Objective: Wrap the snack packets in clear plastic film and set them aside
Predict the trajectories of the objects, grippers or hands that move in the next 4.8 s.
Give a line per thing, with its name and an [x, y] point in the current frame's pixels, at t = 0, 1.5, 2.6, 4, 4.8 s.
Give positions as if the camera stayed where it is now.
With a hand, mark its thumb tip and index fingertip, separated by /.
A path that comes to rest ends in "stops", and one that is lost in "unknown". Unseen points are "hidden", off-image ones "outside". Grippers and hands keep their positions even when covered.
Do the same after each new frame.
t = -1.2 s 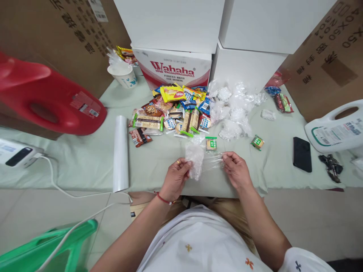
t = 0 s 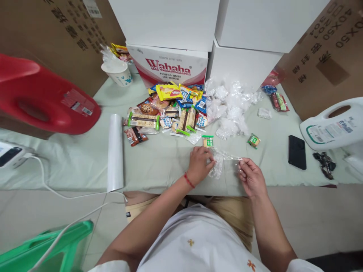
clear plastic film sheet: [218, 162] [190, 160] [198, 174] stops
small green snack packet: [208, 141] [208, 141] [208, 141] [217, 143] [204, 123]
left hand: [215, 162]/[213, 162] [171, 150]/[164, 154] [158, 158]/[151, 162] [181, 166]/[188, 154] [181, 166]/[188, 155]
right hand: [240, 161]/[240, 163] [220, 163]/[221, 164] [247, 179]/[249, 182] [214, 147]/[213, 142] [202, 130]/[207, 122]

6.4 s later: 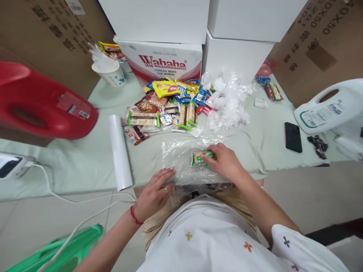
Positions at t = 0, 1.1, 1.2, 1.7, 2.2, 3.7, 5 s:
small green snack packet: [199, 159] [198, 156] [202, 155] [194, 165] [197, 164] hidden [195, 166]
small green snack packet: [203, 157] [199, 155] [203, 154] [195, 164] [199, 162] hidden [197, 166]
left hand: [171, 187]/[175, 188] [182, 154]/[188, 145] [185, 152]/[189, 143] [184, 153]/[188, 142] [175, 200]/[186, 202] [199, 171]/[208, 163] [166, 160]/[163, 159]
right hand: [201, 155]/[206, 154] [202, 164]/[198, 152] [206, 163]/[202, 152] [198, 170]/[193, 158] [232, 188]/[219, 185] [209, 160]/[206, 164] [208, 170]/[200, 165]

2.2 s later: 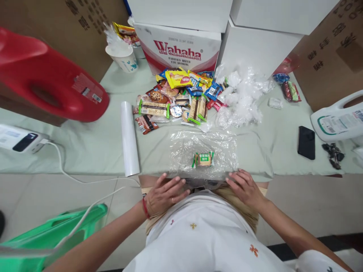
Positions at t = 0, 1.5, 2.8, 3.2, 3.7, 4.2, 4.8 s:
clear plastic film sheet: [204, 157] [197, 156] [198, 163] [207, 161] [219, 173] [211, 161] [206, 154]
small green snack packet: [203, 159] hidden [202, 162] [206, 161] [212, 161] [208, 159] [202, 155]
small green snack packet: [204, 158] hidden [203, 162] [207, 161] [211, 160] [207, 159] [202, 155]
left hand: [179, 192]/[189, 196] [205, 167]/[215, 160] [173, 152]/[170, 151] [201, 164]/[206, 160] [201, 170]/[212, 160] [199, 175]/[211, 165] [204, 163]/[203, 150]
right hand: [236, 187]/[223, 183] [217, 157]/[212, 160] [216, 167]/[207, 161] [207, 171]/[196, 161] [233, 174]/[221, 168] [209, 151]/[208, 151] [215, 160]/[207, 141]

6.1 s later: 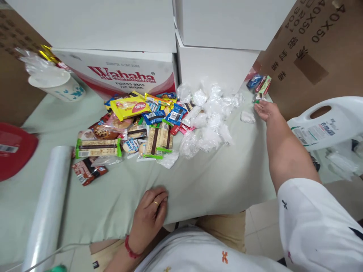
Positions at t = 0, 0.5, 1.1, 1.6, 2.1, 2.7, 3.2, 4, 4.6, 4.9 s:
clear plastic film sheet: [247, 116] [249, 119] [195, 185] [178, 189] [179, 197] [181, 211] [183, 207] [180, 195] [173, 196] [158, 198]
left hand: [164, 199]/[171, 196] [163, 202]/[169, 199] [188, 188]/[189, 185] [158, 180]/[158, 186] [157, 186]/[163, 191] [163, 197]/[163, 194] [161, 199]/[161, 200] [145, 212]/[137, 218] [143, 216]/[139, 195] [90, 211]/[77, 200]
right hand: [255, 99]/[257, 99] [252, 121]/[253, 120] [206, 181]/[205, 175] [201, 192]/[206, 191] [194, 188]/[195, 187] [187, 197]/[191, 196] [198, 196]/[202, 195] [209, 175]/[207, 176] [194, 193]/[192, 172] [187, 182]/[189, 181]

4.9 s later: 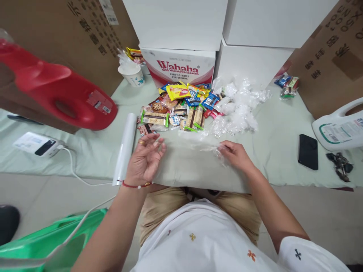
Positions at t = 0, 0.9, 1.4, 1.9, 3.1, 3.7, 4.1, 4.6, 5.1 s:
clear plastic film sheet: [196, 153] [208, 162] [212, 163] [215, 171] [222, 173] [215, 160] [203, 158] [196, 148] [190, 154]
left hand: [161, 144]/[153, 137] [206, 159]/[201, 165] [215, 165]/[214, 170] [214, 173]/[215, 178] [225, 160]/[216, 169] [176, 150]/[168, 151] [187, 144]/[192, 166] [175, 158]/[166, 165] [175, 156]/[167, 167]
right hand: [217, 147]/[216, 150] [225, 159]/[225, 164] [214, 156]/[214, 158] [214, 158]/[217, 159] [230, 158]/[219, 159] [229, 145]/[231, 148] [214, 147]/[215, 151] [227, 139]/[230, 139] [206, 158]/[201, 162]

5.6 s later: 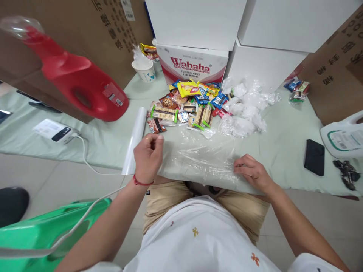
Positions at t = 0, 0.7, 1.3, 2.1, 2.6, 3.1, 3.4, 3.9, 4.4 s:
clear plastic film sheet: [201, 157] [214, 164] [205, 163] [205, 166] [203, 169] [201, 166] stops
long green-ended cracker packet: [203, 116] [203, 116] [203, 116] [221, 118] [200, 155] [197, 154] [203, 154] [199, 159] [199, 159]
pile of crumpled plastic film: [246, 109] [248, 105] [247, 97] [251, 100] stops
left hand: [166, 137]/[166, 142] [200, 163]/[202, 156] [188, 161]/[195, 150] [190, 161]/[196, 149] [180, 161]/[188, 140] [180, 155]/[187, 139] [183, 153]/[188, 142] stops
right hand: [239, 168]/[233, 175] [227, 128]/[236, 117] [245, 110]/[249, 102] [216, 125]/[214, 113] [199, 160]/[199, 142] [199, 161]/[200, 151] [205, 162]/[204, 151] [181, 132]/[184, 128] [167, 120]/[168, 105]

